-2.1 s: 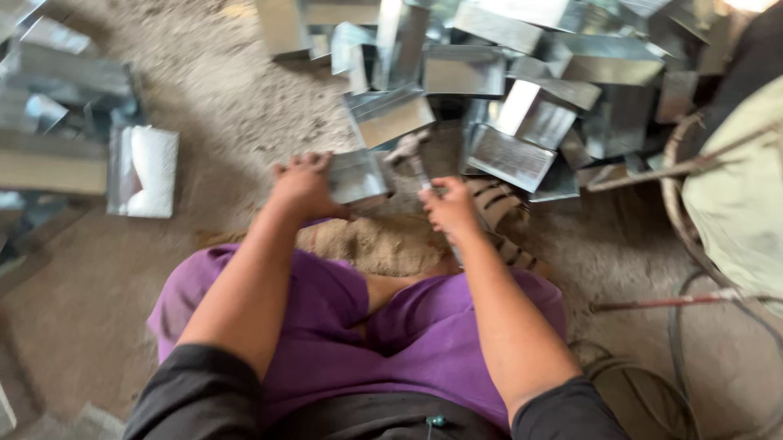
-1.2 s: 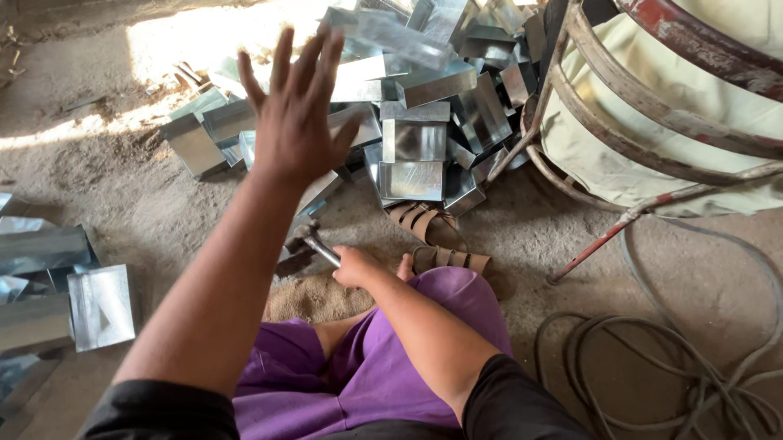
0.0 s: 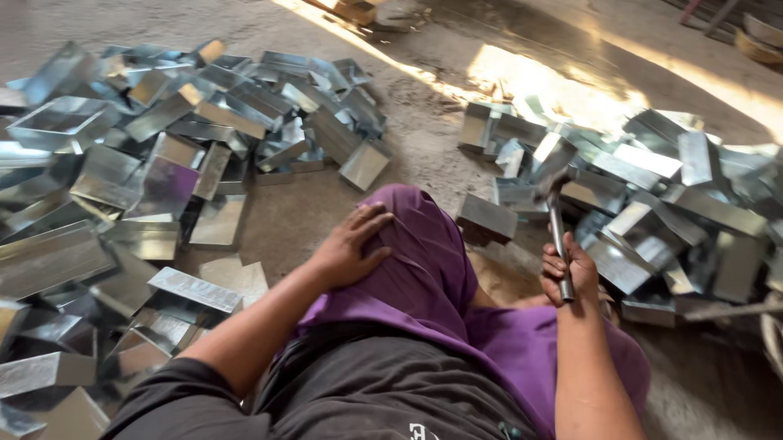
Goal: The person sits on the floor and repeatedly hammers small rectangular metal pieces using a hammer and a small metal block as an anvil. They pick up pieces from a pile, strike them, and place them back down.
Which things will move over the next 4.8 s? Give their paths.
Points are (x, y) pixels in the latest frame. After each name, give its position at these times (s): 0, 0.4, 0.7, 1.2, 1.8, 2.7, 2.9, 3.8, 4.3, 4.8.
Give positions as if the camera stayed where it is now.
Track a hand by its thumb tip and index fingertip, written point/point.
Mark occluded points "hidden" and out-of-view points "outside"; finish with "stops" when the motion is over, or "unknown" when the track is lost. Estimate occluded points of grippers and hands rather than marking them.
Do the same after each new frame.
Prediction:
ball-peen hammer: (557, 226) (528, 278) (550, 283) (515, 277) (489, 280) (484, 268) (485, 270) (485, 272) (485, 265) (500, 266)
rectangular sheet-metal tray: (365, 165) (365, 165) (365, 165) (365, 165) (372, 150) (338, 178) (333, 191) (321, 200) (313, 206) (313, 206)
rectangular sheet-metal tray: (330, 132) (330, 132) (330, 132) (330, 132) (330, 132) (309, 116) (312, 145) stops
rectangular sheet-metal tray: (362, 111) (362, 111) (362, 111) (362, 111) (362, 111) (362, 111) (362, 111) (351, 119) (337, 152) (330, 167)
rectangular sheet-metal tray: hidden hidden hidden hidden hidden (364, 126) (364, 126) (364, 126) (353, 161) (361, 160)
left hand: (388, 253)/(390, 214) (341, 237)/(322, 173) (308, 220)/(300, 185) (384, 173)/(371, 156) (379, 138)/(367, 124) (321, 166)/(323, 165) (313, 183)/(316, 182) (358, 136)/(357, 139) (336, 176)/(334, 173) (325, 188)/(320, 172)
right hand: (557, 240)/(546, 231) (516, 272)/(519, 284) (541, 271)/(539, 286) (504, 273)/(506, 279) (480, 293)/(477, 296) (476, 277)/(475, 280) (477, 277)/(474, 280) (479, 278)/(478, 280) (476, 271)/(479, 274) (487, 265)/(492, 273)

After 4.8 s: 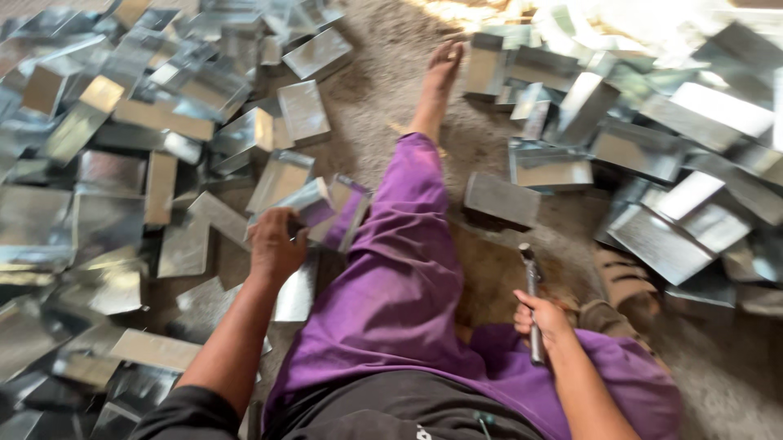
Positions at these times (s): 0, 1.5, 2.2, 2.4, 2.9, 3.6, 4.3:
ball-peen hammer: (532, 293) (573, 254) (546, 247) (654, 262) (546, 227) (635, 223) (613, 225)
rectangular sheet-metal tray: (306, 205) (490, 192) (492, 187) (475, 196) (467, 200) (503, 173) (509, 169)
left hand: (304, 233)/(293, 216) (470, 230)/(492, 171) (476, 229)/(486, 165) (487, 192)/(464, 165) (478, 192)/(452, 171) (498, 216)/(483, 147) (499, 213)/(486, 152)
right hand: (516, 292)/(523, 302) (547, 288)/(555, 279) (544, 285)/(556, 278) (602, 281)/(609, 280) (546, 273)/(553, 267) (595, 268)/(604, 263) (580, 272)/(593, 267)

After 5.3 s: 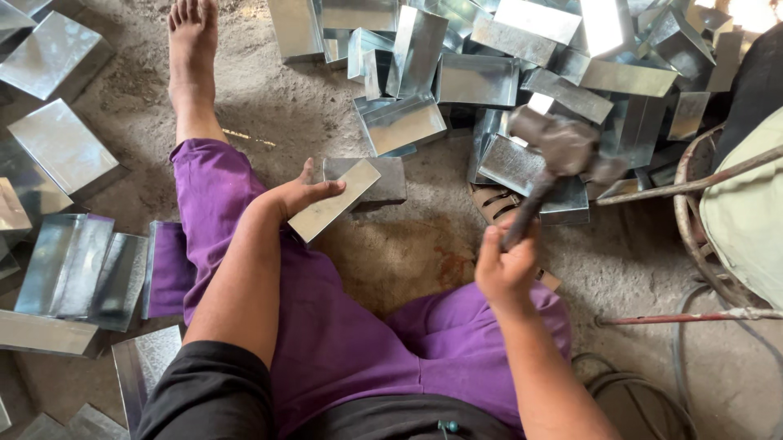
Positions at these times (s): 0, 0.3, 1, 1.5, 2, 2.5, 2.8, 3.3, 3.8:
ball-peen hammer: (541, 189) (432, 191) (461, 198) (565, 152) (396, 137) (414, 166) (475, 180) (430, 201) (458, 213)
rectangular sheet-metal tray: (334, 199) (332, 199) (351, 169) (375, 168) (378, 165) (377, 164) (332, 174) (332, 179) (325, 161)
left hand: (340, 189)/(300, 164) (347, 192)/(308, 149) (322, 159)/(321, 149) (346, 172)/(340, 150) (349, 172)/(344, 151) (347, 169)/(343, 147) (341, 171)/(358, 157) (346, 170)/(360, 155) (340, 173)/(338, 139)
right hand: (491, 228)/(499, 227) (437, 243)/(441, 234) (464, 250)/(477, 225) (493, 238)/(516, 227) (414, 213)/(420, 192) (421, 229)/(434, 200) (465, 241)/(477, 223) (437, 238)/(446, 220) (444, 243)/(444, 235)

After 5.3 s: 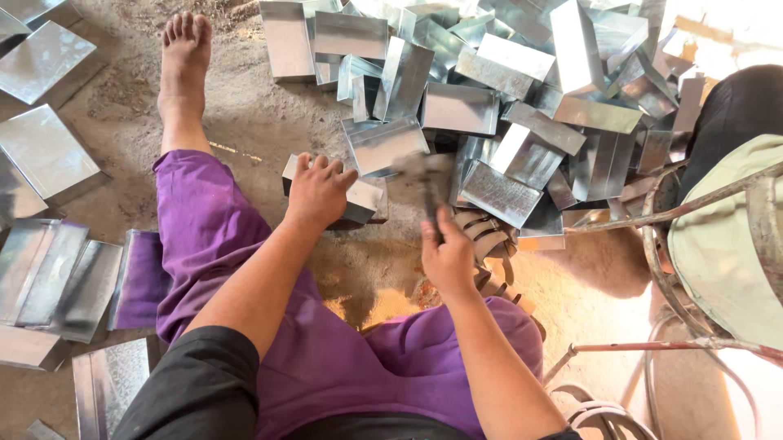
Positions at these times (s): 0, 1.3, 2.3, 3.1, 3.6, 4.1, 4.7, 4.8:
ball-peen hammer: (432, 202) (524, 155) (438, 209) (462, 205) (404, 215) (510, 192) (454, 196) (432, 203)
rectangular sheet-metal tray: (333, 189) (335, 191) (334, 180) (325, 212) (317, 215) (348, 177) (350, 168) (352, 170)
left hand: (339, 180)/(349, 175) (340, 184)/(352, 176) (338, 175)/(325, 152) (336, 222)/(303, 156) (328, 207)/(291, 174) (362, 220)/(324, 149) (359, 212)/(324, 148) (359, 211)/(324, 147)
right hand: (423, 219)/(429, 204) (500, 191)/(513, 166) (437, 223)/(445, 213) (456, 223)/(461, 209) (411, 232)/(417, 220) (498, 230)/(509, 203) (443, 230)/(448, 211) (429, 226)/(433, 207)

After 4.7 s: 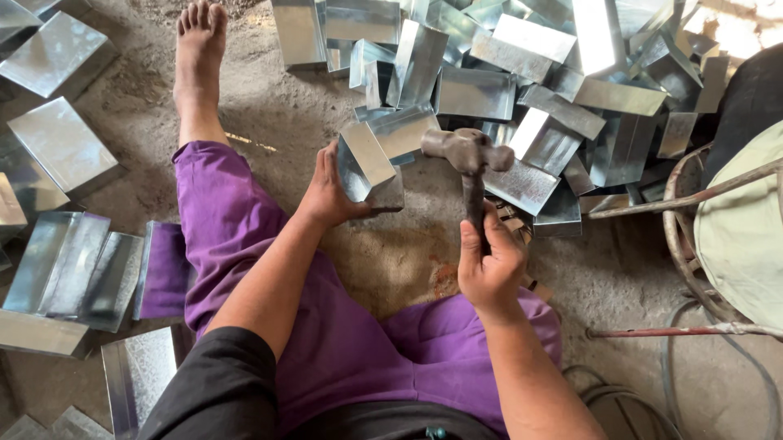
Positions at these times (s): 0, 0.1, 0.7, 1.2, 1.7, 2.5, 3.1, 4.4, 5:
ball-peen hammer: (472, 189) (450, 196) (440, 214) (437, 256) (444, 240) (404, 231) (425, 244) (475, 338) (504, 288)
rectangular sheet-metal tray: (363, 160) (365, 162) (366, 162) (340, 187) (338, 181) (335, 175) (342, 213) hidden hidden
left hand: (372, 205)/(337, 139) (372, 204)/(337, 138) (360, 210)/(334, 137) (377, 189)/(342, 152) (322, 182)/(318, 169) (309, 178)/(310, 166) (325, 203)/(318, 194) outside (128, 341)/(125, 331)
right hand: (461, 224)/(465, 205) (446, 220)/(450, 201) (440, 233)/(445, 217) (430, 252)/(430, 259) (438, 246)/(439, 243) (405, 245)/(412, 229) (416, 242)/(415, 244) (496, 312)/(462, 317) (499, 252)/(495, 271)

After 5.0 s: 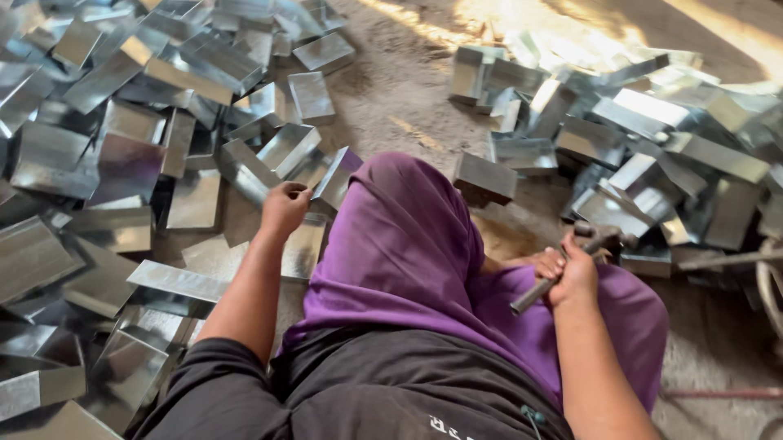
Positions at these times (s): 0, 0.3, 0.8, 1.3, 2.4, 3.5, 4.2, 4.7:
ball-peen hammer: (566, 266) (539, 254) (534, 226) (549, 165) (551, 145) (551, 140) (527, 155) (496, 172)
rectangular sheet-metal tray: (336, 180) (335, 170) (336, 160) (449, 159) (444, 151) (448, 149) (441, 162) (447, 155)
left hand: (309, 191)/(306, 189) (323, 190)/(304, 186) (321, 172)/(314, 171) (438, 137)/(441, 130) (461, 146)/(460, 146) (463, 166)/(470, 142) (449, 153)/(456, 141) (450, 184)/(459, 136)
right hand: (570, 233)/(562, 249) (541, 220)/(538, 232) (522, 208)/(525, 211) (536, 167)/(537, 167) (542, 150)/(543, 151) (541, 142)/(546, 146) (516, 163)/(518, 179) (492, 177)/(501, 182)

